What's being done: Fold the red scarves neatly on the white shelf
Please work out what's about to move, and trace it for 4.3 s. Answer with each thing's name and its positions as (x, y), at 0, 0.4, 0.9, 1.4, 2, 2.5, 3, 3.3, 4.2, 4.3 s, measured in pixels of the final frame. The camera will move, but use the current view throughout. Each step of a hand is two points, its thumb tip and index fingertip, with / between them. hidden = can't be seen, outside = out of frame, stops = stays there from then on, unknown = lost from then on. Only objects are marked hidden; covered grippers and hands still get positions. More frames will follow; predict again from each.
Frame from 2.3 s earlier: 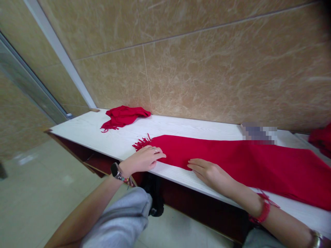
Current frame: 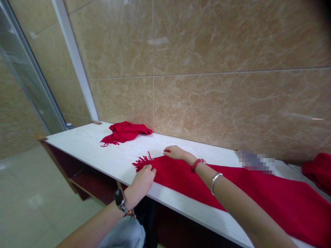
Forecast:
red fringed scarf: (222, 186) (220, 189) (221, 186) (222, 186) (221, 184) (221, 185) (229, 187) (228, 185) (212, 182) (212, 182)
left hand: (156, 173)/(158, 174) (150, 174)/(154, 172) (152, 175)/(154, 173) (152, 175)/(155, 174) (153, 175)/(154, 175) (153, 171)/(155, 170) (158, 169)/(167, 165) (167, 165)/(166, 161) (169, 165)/(168, 157) (183, 165)/(179, 155)
right hand: (165, 154)/(165, 154) (161, 156)/(163, 157) (163, 160)/(156, 158) (166, 153)/(155, 154) (161, 146)/(157, 143) (159, 155)/(158, 149) (164, 150)/(164, 145) (176, 160)/(173, 153) (215, 173)/(215, 164) (210, 174)/(212, 163)

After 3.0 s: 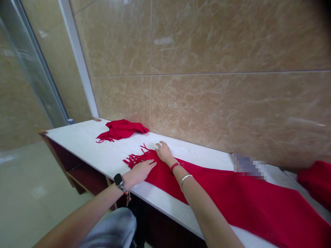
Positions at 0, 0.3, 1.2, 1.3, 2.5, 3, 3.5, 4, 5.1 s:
red fringed scarf: (217, 190) (216, 188) (201, 184) (201, 184) (199, 180) (200, 179) (201, 179) (202, 178) (206, 180)
left hand: (148, 167)/(158, 164) (157, 164)/(158, 160) (159, 164)/(160, 156) (172, 165)/(171, 155) (183, 172)/(184, 162) (188, 196)/(193, 190) (195, 192)/(201, 189) (193, 187)/(198, 191) (200, 191)/(201, 191)
right hand: (157, 149)/(157, 144) (167, 160)/(166, 153) (204, 175)/(206, 166) (198, 176)/(202, 165) (295, 205)/(287, 193) (225, 216)/(211, 199) (230, 203)/(222, 198) (222, 202)/(217, 193) (215, 200)/(215, 196)

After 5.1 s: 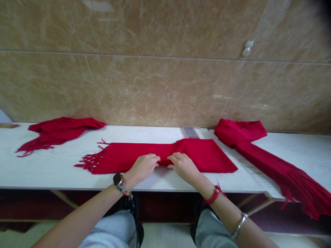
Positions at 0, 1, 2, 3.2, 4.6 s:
red fringed scarf: (161, 154) (165, 155) (164, 156) (166, 158) (166, 160)
left hand: (157, 163)/(158, 163) (152, 166)/(153, 168) (137, 170)/(139, 165) (123, 166)/(127, 166) (97, 180)/(109, 175)
right hand: (169, 165)/(169, 162) (161, 168)/(161, 169) (147, 165)/(149, 167) (137, 168)/(137, 166) (125, 174)/(120, 172)

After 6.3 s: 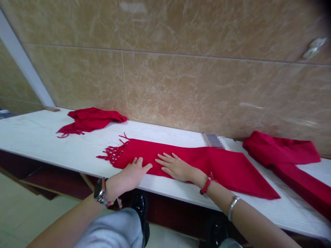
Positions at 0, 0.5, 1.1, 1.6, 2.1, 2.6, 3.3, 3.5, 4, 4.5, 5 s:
red fringed scarf: (189, 161) (189, 163) (187, 161) (188, 159) (188, 159) (189, 160) (191, 161) (190, 161) (188, 164) (184, 166) (189, 163)
left hand: (137, 170)/(149, 166) (160, 168)/(159, 162) (163, 172)/(160, 159) (160, 171)/(167, 166) (158, 164)/(160, 163) (159, 165)/(161, 164) (156, 170)/(160, 170) (154, 174)/(161, 174) (154, 179)/(162, 176) (153, 181)/(159, 179) (143, 178)/(149, 173)
right hand: (163, 169)/(156, 160) (169, 162)/(164, 153) (175, 179)/(169, 170) (182, 173)/(175, 166) (177, 168)/(176, 169) (171, 169)/(169, 167) (171, 168)/(167, 167) (167, 169)/(160, 165) (163, 157)/(156, 151) (159, 147)/(156, 141) (148, 151)/(143, 145)

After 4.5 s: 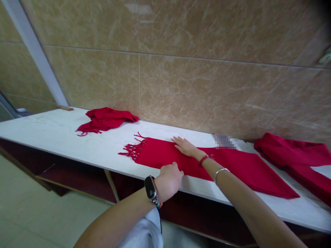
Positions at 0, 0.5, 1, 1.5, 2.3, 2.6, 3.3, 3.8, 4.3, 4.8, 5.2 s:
red fringed scarf: (203, 164) (207, 162) (211, 163) (211, 164) (208, 164) (211, 162) (207, 161) (205, 161) stops
left hand: (176, 177)/(180, 176) (166, 175)/(169, 170) (166, 177)/(170, 171) (146, 169)/(151, 162) (143, 169)/(149, 163) (150, 157)/(153, 154) (178, 144)/(178, 143) (176, 143)/(175, 143) (181, 144)/(179, 144) stops
right hand: (174, 146)/(170, 140) (164, 150)/(159, 144) (160, 153)/(153, 149) (157, 156)/(151, 151) (162, 142)/(159, 136) (178, 168)/(174, 160) (185, 168)/(179, 164) (182, 169)/(180, 169) stops

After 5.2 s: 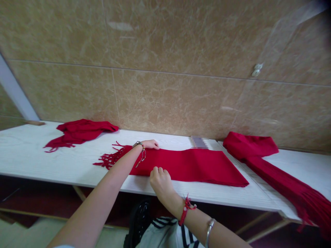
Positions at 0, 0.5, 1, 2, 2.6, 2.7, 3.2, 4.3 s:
red fringed scarf: (177, 165) (181, 156) (209, 163) (210, 163) (212, 163) (211, 164) (207, 161) (213, 160)
left hand: (159, 149)/(158, 150) (183, 130)/(182, 132) (224, 143)/(221, 144) (220, 148)/(219, 147) (221, 146)/(219, 146) (220, 149)/(217, 149) (200, 148)/(195, 148) (198, 154)/(197, 143)
right hand: (157, 176)/(153, 177) (196, 157)/(192, 156) (249, 176)/(237, 167) (247, 177)/(240, 172) (248, 176)/(239, 167) (247, 178)/(237, 168) (228, 173)/(220, 168) (213, 173)/(208, 169)

